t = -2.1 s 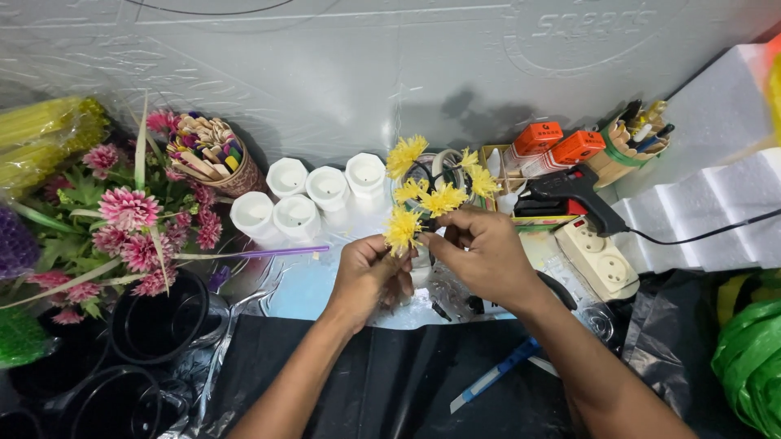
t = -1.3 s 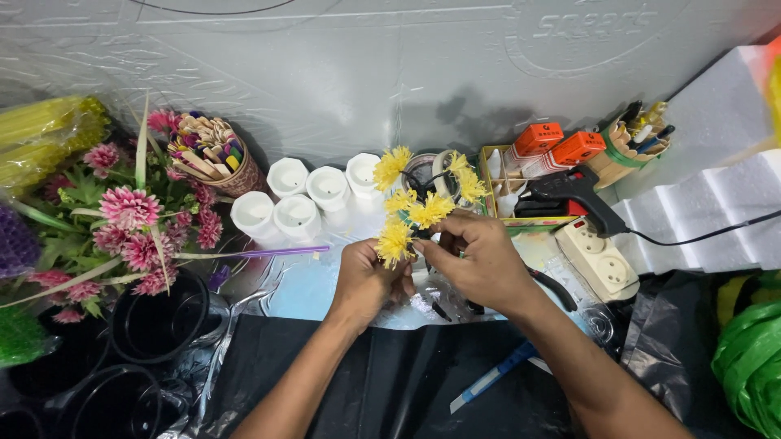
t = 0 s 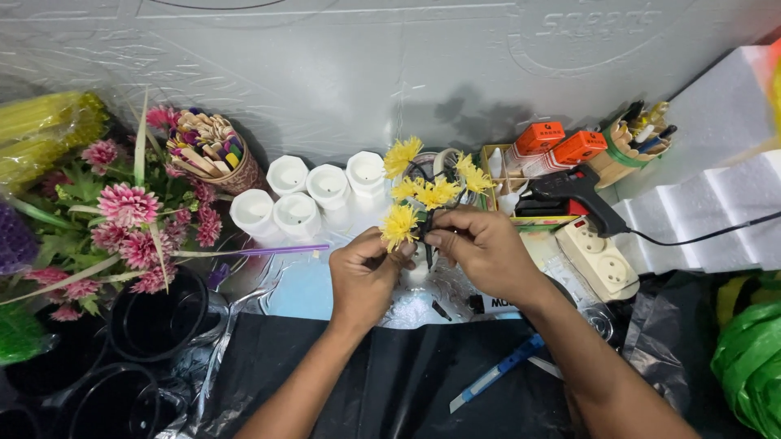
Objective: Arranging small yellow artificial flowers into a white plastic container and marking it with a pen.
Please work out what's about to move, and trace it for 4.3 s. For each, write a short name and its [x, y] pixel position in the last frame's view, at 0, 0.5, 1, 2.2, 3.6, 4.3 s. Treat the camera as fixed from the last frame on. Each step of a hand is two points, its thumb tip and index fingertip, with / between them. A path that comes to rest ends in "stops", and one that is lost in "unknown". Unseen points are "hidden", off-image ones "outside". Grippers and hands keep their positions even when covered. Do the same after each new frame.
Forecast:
yellow artificial flower sprig: [430, 194] [441, 179] [446, 184] [436, 198] [431, 197] [439, 185]
left hand: [412, 244]/[411, 242] [393, 231]/[399, 230] [416, 245]/[417, 250] [407, 250]/[411, 258] [411, 268]/[410, 259] [399, 254]/[398, 237]
right hand: [430, 230]/[425, 231] [434, 225]/[434, 216] [424, 227]/[429, 223] [421, 230]/[422, 235] [421, 225]/[422, 228] [430, 222]/[423, 226]

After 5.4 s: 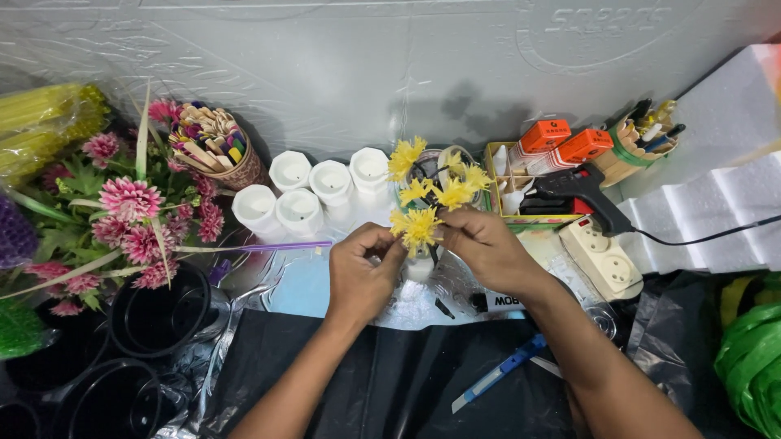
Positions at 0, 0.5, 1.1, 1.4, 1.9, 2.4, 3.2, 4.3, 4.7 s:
yellow artificial flower sprig: [433, 195] [439, 189] [431, 194] [429, 193] [430, 191] [421, 198] [414, 211] [407, 203] [416, 203]
left hand: [401, 242]/[402, 248] [396, 235]/[403, 233] [419, 239]/[399, 263] [414, 243]/[412, 248] [415, 242]/[413, 243] [411, 239]/[402, 250] [421, 238]/[400, 226] [424, 233]/[406, 226] [430, 230]/[412, 218]
right hand: [439, 230]/[428, 240] [443, 223]/[430, 232] [435, 221]/[433, 236] [429, 217]/[429, 233] [430, 217]/[428, 226] [437, 239]/[428, 227] [438, 242]/[433, 235] [443, 233]/[434, 227] [440, 244]/[434, 217]

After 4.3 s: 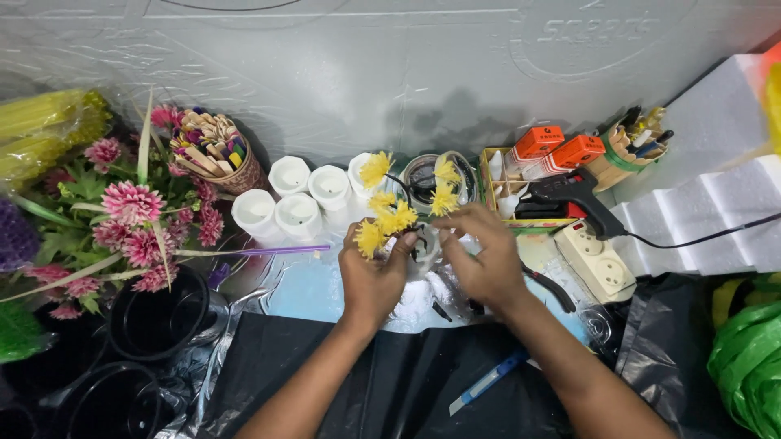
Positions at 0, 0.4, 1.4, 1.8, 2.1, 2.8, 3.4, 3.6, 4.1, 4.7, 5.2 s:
yellow artificial flower sprig: [404, 206] [413, 206] [420, 199] [423, 201] [425, 201] [423, 209] [425, 209] [424, 209] [423, 215] [426, 212] [413, 211]
left hand: [421, 235]/[403, 229] [426, 233]/[409, 221] [425, 228]/[419, 225] [424, 230]/[419, 230] [423, 231]/[419, 232] [411, 234]/[413, 227] [404, 244]/[404, 235] [396, 249]/[400, 242] [404, 250]/[406, 241] [396, 250]/[402, 230] [414, 244]/[398, 219]
right hand: [439, 236]/[431, 230] [436, 247]/[430, 220] [432, 252]/[423, 215] [427, 253]/[429, 225] [424, 251]/[434, 230] [444, 233]/[434, 240] [435, 241]/[435, 237] [429, 240]/[430, 233] [434, 242]/[440, 239] [453, 228]/[450, 231] [428, 220]/[426, 224]

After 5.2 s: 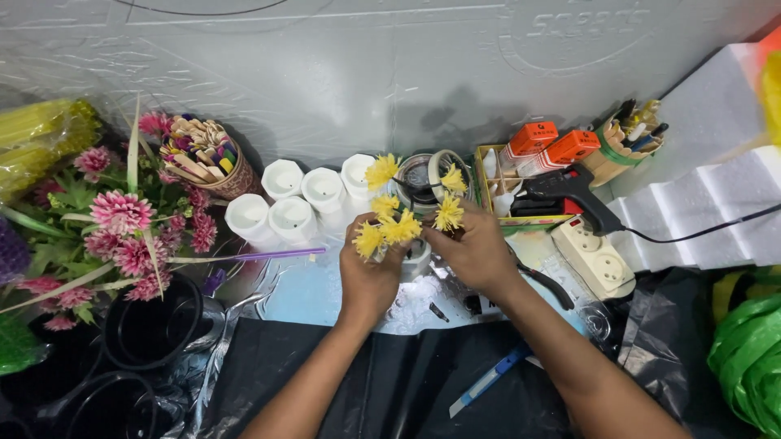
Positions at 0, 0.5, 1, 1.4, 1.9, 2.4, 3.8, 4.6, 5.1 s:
left hand: [409, 245]/[392, 221] [404, 242]/[387, 218] [406, 241]/[383, 219] [405, 241]/[383, 220] [404, 238]/[383, 217] [405, 237]/[382, 218] [390, 243]/[393, 252] [395, 247]/[394, 248] [395, 253]/[395, 248]
right hand: [421, 221]/[420, 225] [427, 226]/[427, 226] [427, 230]/[425, 230] [417, 227]/[418, 231] [418, 226]/[420, 234] [418, 227]/[420, 231] [426, 248]/[418, 228] [415, 250]/[429, 237] [414, 234]/[422, 235]

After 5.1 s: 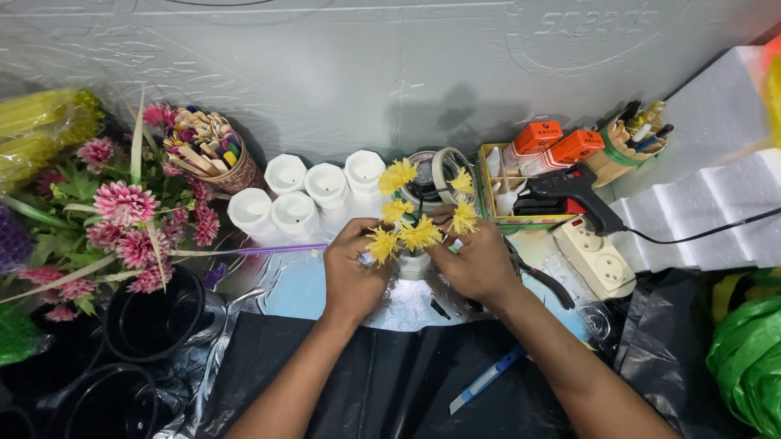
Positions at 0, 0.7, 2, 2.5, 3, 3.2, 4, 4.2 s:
yellow artificial flower sprig: [420, 216] [420, 214] [452, 183] [434, 173] [432, 167] [420, 176] [413, 184] [408, 187]
small white plastic pot: [414, 260] [411, 261] [452, 267] [439, 255] [436, 243] [427, 246] [419, 254] [414, 254]
left hand: [398, 249]/[399, 244] [392, 251]/[396, 240] [382, 231]/[396, 218] [376, 229]/[391, 216] [420, 261]/[412, 228] [421, 260]/[408, 226] [415, 261]/[406, 233] [416, 264]/[403, 233]
right hand: [418, 230]/[426, 231] [410, 252]/[428, 236] [466, 268]/[444, 226] [429, 267]/[441, 222] [414, 243]/[447, 209] [400, 257]/[437, 210] [414, 260]/[430, 228] [416, 260]/[427, 230]

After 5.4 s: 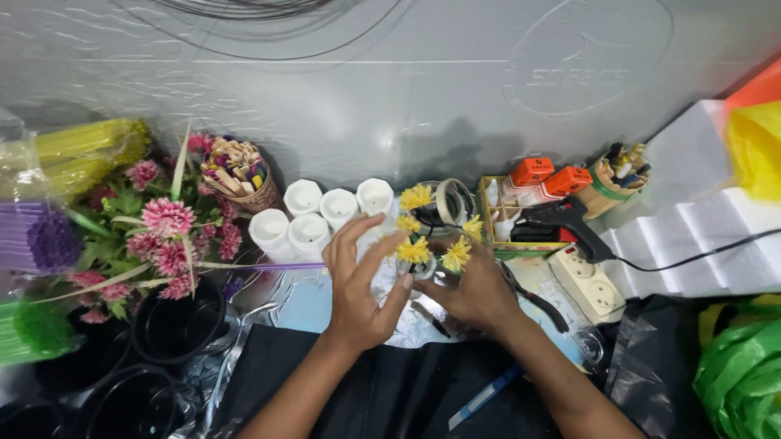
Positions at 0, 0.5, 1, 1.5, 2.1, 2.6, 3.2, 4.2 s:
yellow artificial flower sprig: [431, 232] [426, 239] [421, 235] [412, 238] [405, 254] [402, 259] [404, 260] [410, 264]
small white plastic pot: [416, 273] [423, 277] [417, 273] [395, 261] hidden hidden hidden hidden
black and white lighter labeled GROW: [503, 321] [503, 321] [483, 317] [534, 264] [500, 265] [509, 279] [482, 290] [505, 278]
left hand: [411, 274]/[407, 234] [408, 271]/[362, 208] [423, 290]/[412, 251] [403, 276]/[370, 208] [394, 273]/[362, 202] [407, 269]/[359, 206] stops
right hand: [413, 282]/[426, 242] [498, 268]/[490, 260] [479, 330]/[475, 315] [536, 225]/[516, 268] [496, 248]/[485, 252] [514, 242]/[497, 275] [484, 265]/[470, 283] [493, 245]/[480, 285]

